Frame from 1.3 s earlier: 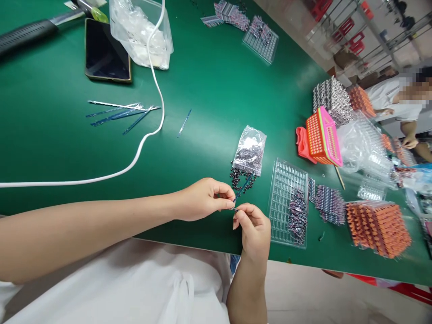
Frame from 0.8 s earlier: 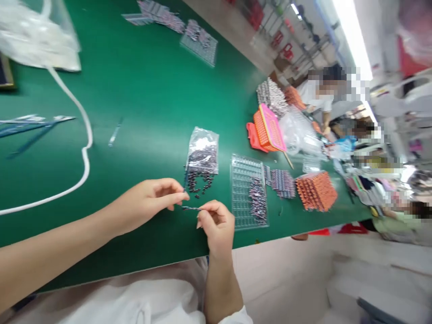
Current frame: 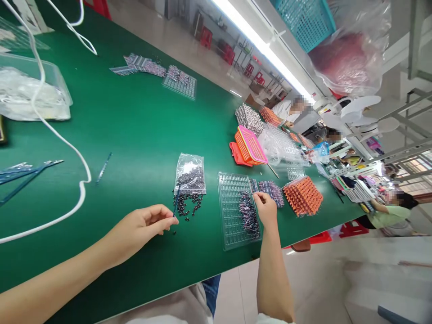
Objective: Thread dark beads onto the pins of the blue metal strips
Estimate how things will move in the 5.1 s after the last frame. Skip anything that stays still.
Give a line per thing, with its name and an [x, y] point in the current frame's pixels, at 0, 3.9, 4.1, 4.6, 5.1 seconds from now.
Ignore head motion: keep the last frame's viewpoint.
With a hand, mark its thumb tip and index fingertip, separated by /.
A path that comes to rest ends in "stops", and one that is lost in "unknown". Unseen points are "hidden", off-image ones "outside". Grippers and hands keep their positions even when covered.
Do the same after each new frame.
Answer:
blue metal strip with pins: hidden hidden [266, 191] [273, 209] [201, 223]
left hand: [179, 216]/[171, 224] [156, 202]/[157, 192] [156, 202]/[156, 193] [160, 201]/[162, 194] [177, 202]/[183, 208]

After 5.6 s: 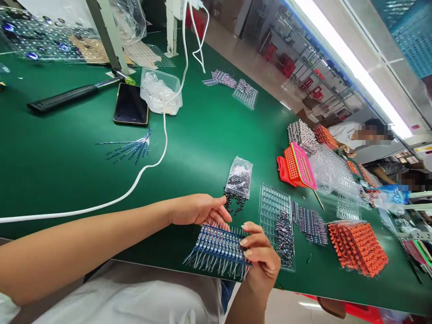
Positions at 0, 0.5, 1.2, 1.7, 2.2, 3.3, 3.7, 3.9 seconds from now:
blue metal strip with pins: [219, 250] [226, 223] [220, 234] [220, 201] [217, 198] [221, 233] stops
left hand: [229, 198]/[230, 222] [226, 219]/[226, 212] [230, 222]/[230, 217] [223, 185]/[219, 186] [220, 181]/[216, 184] [230, 217]/[228, 216] stops
right hand: [250, 256]/[246, 256] [258, 225]/[255, 218] [239, 221]/[235, 219] [242, 217]/[240, 209] [224, 223]/[220, 223] [239, 218]/[231, 221] stops

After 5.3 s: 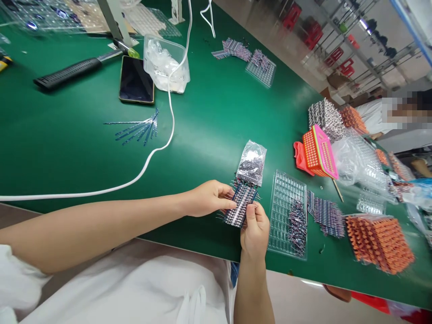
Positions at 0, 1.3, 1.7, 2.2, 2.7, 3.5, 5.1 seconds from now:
blue metal strip with pins: [241, 204] [248, 192] [247, 193] [253, 195] [252, 196] [235, 198] [239, 203]
blue metal strip with pins: hidden hidden hidden [238, 183] [218, 171] stops
left hand: [238, 210]/[237, 208] [238, 210]/[240, 205] [238, 209]/[238, 208] [240, 201]/[235, 198] [211, 177]/[209, 175] [238, 181]/[234, 184] unknown
right hand: [250, 205]/[242, 203] [251, 204]/[246, 207] [250, 205]/[243, 206] [253, 203]/[248, 208] [254, 204]/[248, 207] [244, 208]/[237, 205] [263, 207]/[247, 198]

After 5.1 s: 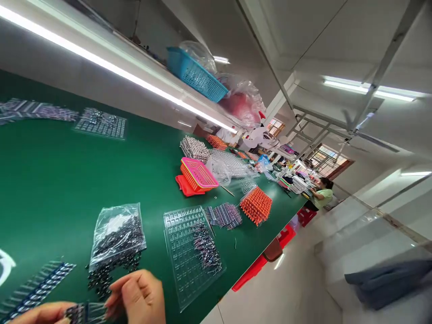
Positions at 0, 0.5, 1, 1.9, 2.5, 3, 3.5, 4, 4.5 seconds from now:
blue metal strip with pins: [86, 313] [82, 323] outside outside outside outside outside outside outside

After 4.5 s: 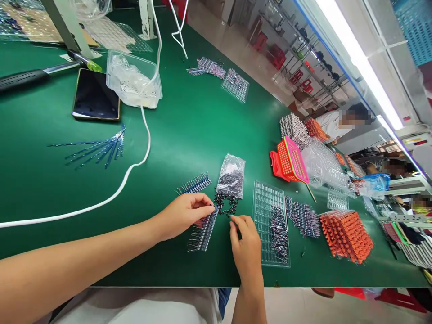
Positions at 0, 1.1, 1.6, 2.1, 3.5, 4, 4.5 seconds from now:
blue metal strip with pins: [205, 229] [220, 227] [208, 228] [206, 231] [220, 237] stops
left hand: [220, 209]/[213, 212] [207, 244]/[220, 252] [219, 211]/[215, 207] [220, 215]/[216, 214] [219, 232]/[222, 233] stops
right hand: [235, 224]/[230, 217] [232, 220]/[227, 218] [235, 223]/[231, 219] [230, 220]/[225, 222] [230, 229]/[230, 229] [231, 230]/[231, 229] [231, 228]/[232, 226]

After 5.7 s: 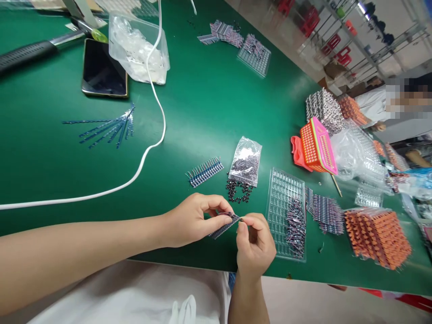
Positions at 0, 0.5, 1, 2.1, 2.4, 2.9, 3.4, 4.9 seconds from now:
blue metal strip with pins: [224, 226] [223, 227] [219, 232] [217, 231] [217, 231] [214, 235] stops

